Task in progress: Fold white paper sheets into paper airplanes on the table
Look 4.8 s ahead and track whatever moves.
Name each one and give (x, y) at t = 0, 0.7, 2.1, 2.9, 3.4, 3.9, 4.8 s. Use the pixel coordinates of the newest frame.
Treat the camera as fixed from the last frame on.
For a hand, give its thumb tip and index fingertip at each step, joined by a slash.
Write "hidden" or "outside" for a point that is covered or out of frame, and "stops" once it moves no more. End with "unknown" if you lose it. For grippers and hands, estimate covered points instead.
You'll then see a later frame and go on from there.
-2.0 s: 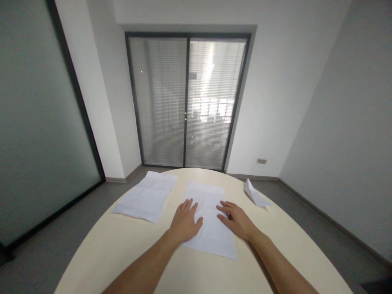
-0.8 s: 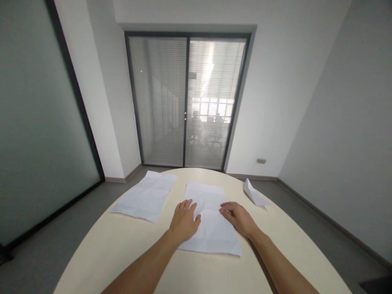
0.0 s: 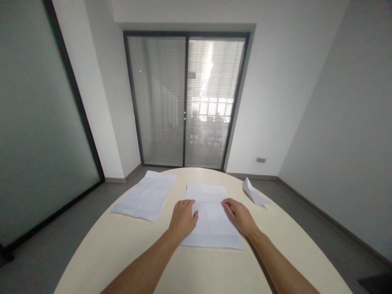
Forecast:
white paper sheet: (209, 214) (210, 214) (211, 200) (210, 209) (213, 210) (215, 214) (207, 220)
left hand: (195, 211)/(196, 202) (190, 203)/(195, 201) (192, 207)/(198, 209) (190, 205)/(187, 194) (192, 201)/(189, 195) (193, 201)/(193, 194) (205, 222)/(206, 208)
right hand: (224, 204)/(222, 205) (224, 208)/(225, 194) (231, 199)/(231, 195) (230, 208)/(225, 197) (229, 204)/(230, 192) (230, 200)/(231, 192) (207, 219)/(205, 206)

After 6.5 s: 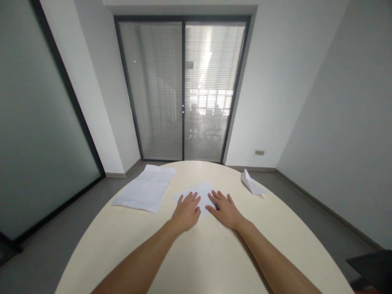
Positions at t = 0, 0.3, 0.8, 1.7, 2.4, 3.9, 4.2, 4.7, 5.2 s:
left hand: (197, 208)/(201, 198) (200, 208)/(203, 199) (198, 205)/(198, 196) (208, 215)/(206, 202) (208, 211)/(203, 202) (193, 200)/(196, 202) (199, 204)/(197, 201) (203, 209)/(198, 195) (195, 202)/(195, 196)
right hand: (207, 206)/(208, 194) (213, 201)/(211, 196) (210, 205)/(208, 195) (216, 201)/(215, 193) (214, 200)/(211, 196) (209, 209)/(204, 207) (208, 210)/(204, 211) (208, 210)/(203, 201) (208, 211)/(205, 200)

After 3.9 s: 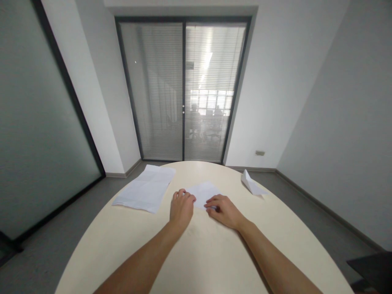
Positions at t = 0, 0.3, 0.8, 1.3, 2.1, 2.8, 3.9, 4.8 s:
left hand: (193, 201)/(196, 202) (199, 204)/(197, 201) (203, 209)/(198, 196) (195, 203)/(195, 196) (196, 205)/(195, 194) (194, 203)/(195, 193) (194, 202)/(196, 196) (200, 205)/(201, 203)

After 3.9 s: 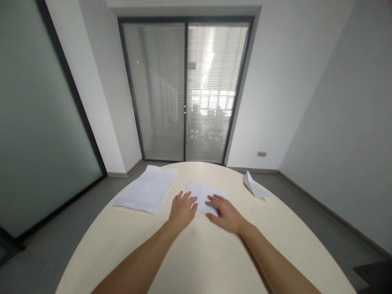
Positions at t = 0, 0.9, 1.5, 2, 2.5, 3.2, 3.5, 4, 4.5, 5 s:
left hand: (196, 204)/(197, 198) (202, 208)/(202, 206) (200, 208)/(202, 205) (203, 211)/(205, 204) (206, 216)/(209, 209) (207, 219)/(208, 208) (208, 221)/(208, 207) (209, 220)/(208, 207) (207, 216)/(207, 206) (206, 216)/(207, 205)
right hand: (208, 216)/(205, 204) (213, 210)/(209, 205) (218, 201)/(218, 188) (218, 204)/(212, 199) (212, 213)/(206, 203) (214, 205)/(209, 201) (215, 205)/(214, 200) (216, 203)/(215, 198) (218, 202)/(216, 201) (216, 203)/(213, 202)

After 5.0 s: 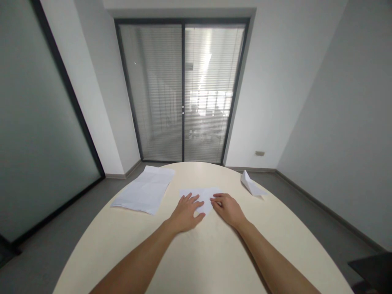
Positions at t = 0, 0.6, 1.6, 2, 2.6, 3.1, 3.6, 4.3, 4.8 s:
white paper sheet: (205, 200) (205, 203) (206, 207) stops
right hand: (213, 202)/(210, 200) (212, 203)/(208, 201) (214, 203)/(212, 193) (214, 204)/(211, 193) (215, 204)/(212, 192) (214, 204)/(212, 194) (211, 206)/(211, 195) (210, 206)/(207, 202) (209, 209)/(206, 206)

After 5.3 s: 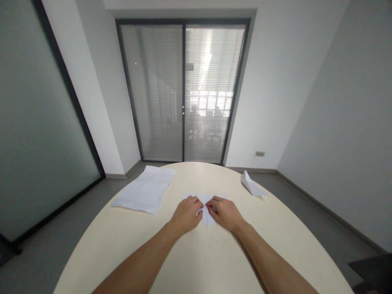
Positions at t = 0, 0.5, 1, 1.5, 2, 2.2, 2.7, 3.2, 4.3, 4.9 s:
white paper sheet: (205, 209) (204, 208) (205, 206) (203, 206) (203, 204) (202, 201) (203, 200) (203, 197) (206, 198) (202, 206)
left hand: (201, 211)/(204, 209) (205, 216)/(206, 201) (207, 217)/(205, 200) (207, 222)/(206, 202) (208, 215)/(206, 203) (205, 208)/(204, 203) (200, 205)/(201, 202) (197, 201)/(196, 202) (190, 195)/(190, 191) (192, 201)/(194, 199)
right hand: (209, 207)/(205, 208) (207, 208)/(201, 201) (206, 210)/(205, 196) (206, 211)/(203, 200) (209, 205)/(203, 200) (209, 207)/(202, 202) (209, 205)/(204, 202) (212, 200)/(211, 202) (223, 192)/(224, 184) (211, 201)/(209, 202)

